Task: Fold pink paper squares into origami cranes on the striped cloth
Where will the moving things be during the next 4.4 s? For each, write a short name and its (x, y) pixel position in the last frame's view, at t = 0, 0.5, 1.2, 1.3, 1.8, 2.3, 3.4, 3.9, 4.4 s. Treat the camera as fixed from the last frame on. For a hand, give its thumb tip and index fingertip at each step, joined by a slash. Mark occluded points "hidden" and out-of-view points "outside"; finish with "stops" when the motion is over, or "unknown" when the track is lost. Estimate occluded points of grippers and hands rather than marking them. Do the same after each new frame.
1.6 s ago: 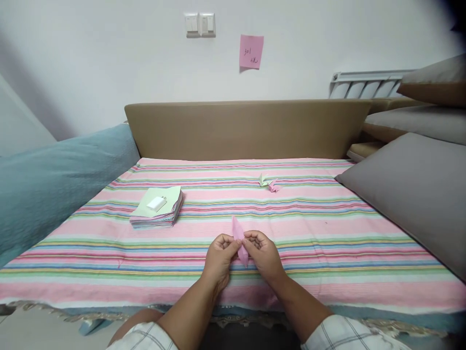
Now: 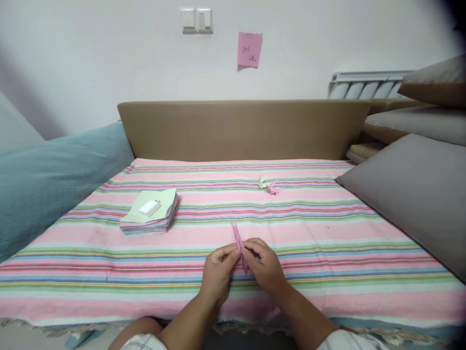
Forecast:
partly folded pink origami paper: (240, 248) (239, 250) (239, 253) (240, 253) (240, 253) (240, 257) (243, 272) (246, 266) (248, 270)
left hand: (241, 251)/(242, 248) (239, 252)/(237, 252) (237, 249)/(236, 243) (240, 251)/(237, 246) (239, 252)/(232, 247) (241, 253)/(238, 249) (249, 261)/(247, 270) (251, 264)/(244, 279) (253, 262)/(247, 279)
right hand: (243, 250)/(238, 248) (241, 255)/(236, 252) (243, 251)/(236, 249) (243, 250)/(236, 249) (244, 249)/(237, 249) (243, 253)/(239, 253) (245, 252)/(244, 260) (246, 249)/(247, 257) (247, 249)/(249, 259)

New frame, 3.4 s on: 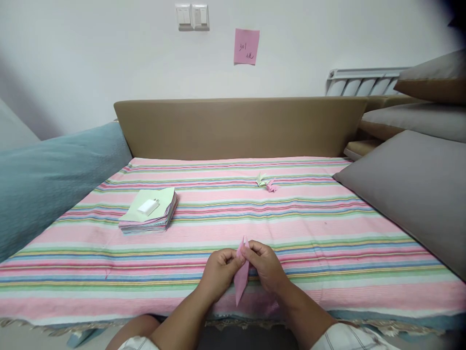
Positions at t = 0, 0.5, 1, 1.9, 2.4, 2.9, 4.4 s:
partly folded pink origami paper: (242, 268) (245, 263) (246, 266) (238, 258) (238, 265) (238, 271) (244, 259)
left hand: (247, 258)/(245, 266) (250, 260)/(243, 274) (251, 258)/(245, 275) (238, 248)/(234, 256) (238, 249)/(236, 254) (237, 249)/(236, 258) (246, 256)/(240, 259)
right hand: (243, 248)/(243, 256) (244, 246)/(246, 253) (245, 246)/(248, 256) (239, 254)/(241, 257) (236, 258)/(238, 267) (236, 259)/(241, 270) (242, 245)/(245, 250)

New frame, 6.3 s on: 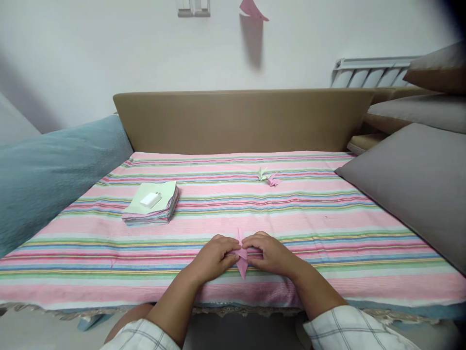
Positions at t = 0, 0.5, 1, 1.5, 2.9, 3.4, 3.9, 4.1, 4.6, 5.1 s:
left hand: (239, 258)/(247, 250) (241, 254)/(240, 256) (238, 254)/(237, 255) (240, 247)/(234, 254) (237, 244)/(234, 248) (238, 243)/(240, 243) (236, 245)/(239, 240) (237, 245)/(239, 239) (237, 248)/(238, 250) (235, 258)/(243, 249)
right hand: (249, 261)/(241, 249) (245, 249)/(242, 254) (244, 250)/(244, 252) (244, 246)/(244, 248) stops

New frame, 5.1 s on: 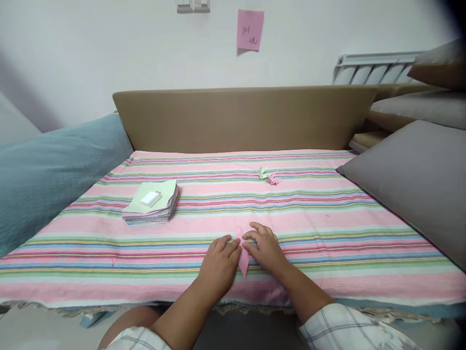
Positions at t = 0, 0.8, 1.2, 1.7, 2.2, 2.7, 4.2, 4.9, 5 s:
partly folded pink origami paper: (243, 253) (242, 251) (242, 252) (242, 252) (240, 249) (240, 247) (239, 234) (237, 246) (237, 246)
left hand: (236, 256)/(244, 248) (235, 258)/(242, 249) (235, 258)/(239, 249) (237, 248)/(235, 239) (239, 245)/(235, 233) (237, 236)/(233, 238) (241, 244)/(239, 237) (235, 235)/(228, 231) (234, 234)/(226, 232)
right hand: (245, 244)/(243, 239) (245, 245)/(242, 235) (245, 244)/(241, 235) (245, 244)/(242, 233) (243, 241)/(243, 230) (242, 240)/(245, 229) (245, 246)/(238, 238) stops

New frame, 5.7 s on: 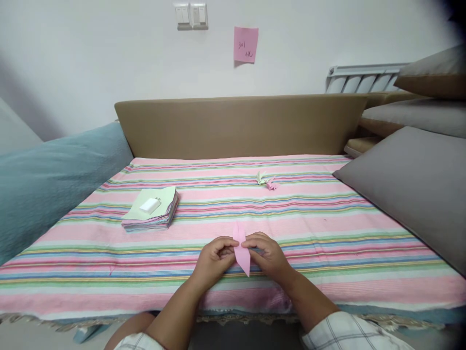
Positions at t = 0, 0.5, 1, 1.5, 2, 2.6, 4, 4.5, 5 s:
partly folded pink origami paper: (242, 249) (240, 240) (238, 242) (238, 240) (237, 241) (238, 243) (242, 245) (242, 244) (247, 259)
left hand: (238, 254)/(239, 245) (237, 249)/(238, 251) (238, 246)/(233, 248) (239, 246)/(230, 248) (237, 245)/(231, 235) (238, 246)/(238, 241) (238, 244)/(240, 255) (243, 250)/(245, 265) (249, 261)/(238, 276)
right hand: (245, 250)/(240, 248) (245, 249)/(243, 252) (243, 245)/(246, 250) (242, 244)/(248, 244) (241, 244)/(243, 240) (241, 246)/(240, 246) (239, 249)/(242, 265) (244, 246)/(246, 266) (245, 246)/(246, 254)

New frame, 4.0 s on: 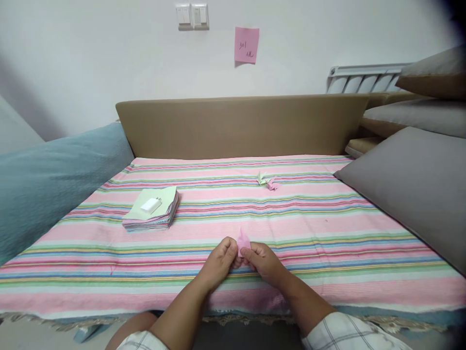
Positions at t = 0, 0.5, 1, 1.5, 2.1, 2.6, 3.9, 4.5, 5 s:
partly folded pink origami paper: (243, 245) (243, 244) (248, 259) (247, 259) (247, 258) (240, 247) (238, 243) stops
left hand: (239, 244)/(242, 256) (245, 250)/(246, 265) (251, 261)/(239, 276) (254, 266)/(238, 278) (254, 268)/(238, 279) (246, 252)/(244, 263) (236, 243)/(232, 249) (240, 246)/(235, 249) (242, 250)/(241, 248)
right hand: (241, 249)/(243, 265) (245, 246)/(247, 266) (246, 246)/(247, 254) (246, 242)/(254, 255) (240, 249)/(249, 256) (244, 243)/(248, 254) (245, 245)/(244, 245) (243, 243)/(242, 250) (245, 243)/(245, 251)

